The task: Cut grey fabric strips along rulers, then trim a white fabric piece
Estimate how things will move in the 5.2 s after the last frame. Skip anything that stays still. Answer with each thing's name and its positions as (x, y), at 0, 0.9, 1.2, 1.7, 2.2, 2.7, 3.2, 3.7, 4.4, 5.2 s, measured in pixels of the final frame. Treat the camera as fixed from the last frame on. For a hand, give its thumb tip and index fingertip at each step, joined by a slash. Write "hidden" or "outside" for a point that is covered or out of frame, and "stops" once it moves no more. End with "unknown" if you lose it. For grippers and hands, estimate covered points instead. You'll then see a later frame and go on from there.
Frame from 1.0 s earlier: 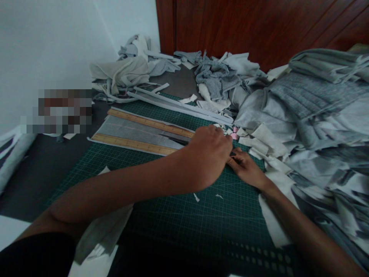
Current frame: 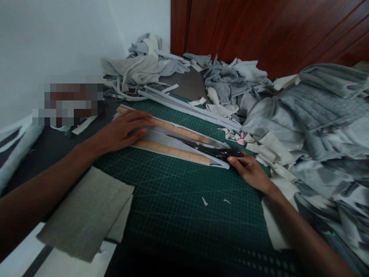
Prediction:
black scissors: (202, 148) (199, 145) (191, 142) (194, 144) stops
left hand: (145, 131)/(158, 125) (172, 129)/(186, 123) (253, 158)/(259, 141) (246, 151)/(243, 151) stops
right hand: (228, 159)/(231, 170) (227, 157)/(218, 158) (228, 157)/(225, 165) (227, 159)/(225, 165) (230, 160)/(231, 167) stops

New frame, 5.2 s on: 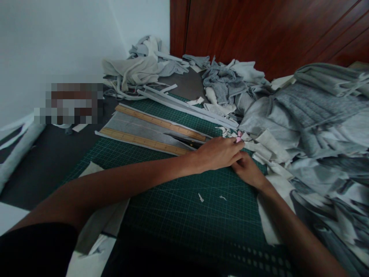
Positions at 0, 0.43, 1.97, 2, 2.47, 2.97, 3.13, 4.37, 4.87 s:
black scissors: (193, 143) (192, 143) (205, 148) (205, 148) (200, 138) (199, 138) (202, 141) (185, 138) (186, 137)
left hand: (241, 152)/(239, 150) (241, 152)/(238, 150) (249, 120)/(236, 126) (249, 119)/(236, 125) (249, 98)/(226, 114) unknown
right hand: (224, 158)/(225, 166) (223, 158)/(226, 165) (221, 155)/(213, 153) (221, 155)/(213, 153) (219, 154)/(211, 153) (218, 154)/(210, 154) (220, 154)/(211, 153) (221, 157)/(226, 168) (220, 156)/(221, 165)

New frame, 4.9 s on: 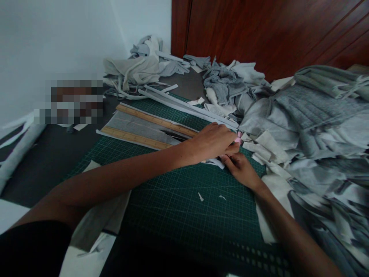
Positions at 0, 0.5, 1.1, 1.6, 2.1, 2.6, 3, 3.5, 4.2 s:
black scissors: (187, 137) (193, 144) (190, 143) (186, 141) (185, 140) (184, 139) (183, 141) (183, 140) (179, 137)
left hand: (238, 145)/(230, 145) (166, 86)/(167, 95) (113, 88)/(136, 100) (116, 92)/(139, 107) (117, 92)/(139, 109) (118, 92)/(140, 109) (121, 94)/(139, 108) (135, 99)/(143, 100) (226, 145)/(231, 138)
right hand: (220, 157)/(221, 166) (219, 157)/(211, 153) (216, 155)/(210, 151) (212, 153)/(207, 149) (210, 153)/(204, 148) (210, 152)/(203, 147) (209, 153)/(202, 149) (210, 151)/(202, 146) (212, 148)/(207, 152)

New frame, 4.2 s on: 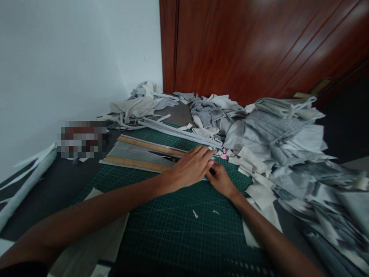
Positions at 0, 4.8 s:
right hand: (202, 166)/(198, 169) (193, 148)/(186, 148)

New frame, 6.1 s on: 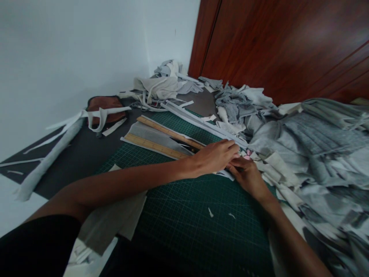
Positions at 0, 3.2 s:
black scissors: (191, 149) (243, 142)
grey fabric piece with curled edges: (164, 141) (213, 127)
left hand: (236, 156)/(234, 155) (208, 132)/(200, 156)
right hand: (224, 164)/(220, 166) (266, 169)/(242, 163)

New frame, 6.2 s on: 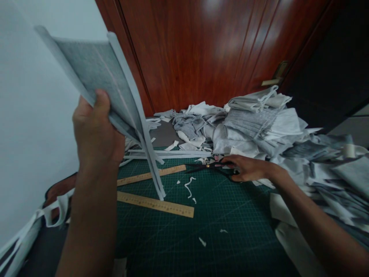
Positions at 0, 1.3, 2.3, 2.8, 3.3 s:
black scissors: (210, 166) (199, 165) stops
grey fabric piece with curled edges: (112, 108) (152, 120) (141, 98) (166, 100) (176, 103)
left hand: (105, 85)/(109, 91) (148, 106)/(139, 97) (137, 92)/(127, 86) (167, 106)/(162, 104) unknown
right hand: (233, 179)/(219, 164) (169, 137)/(172, 145) (162, 143)/(165, 145) (171, 121)/(174, 130) (178, 114)/(178, 121)

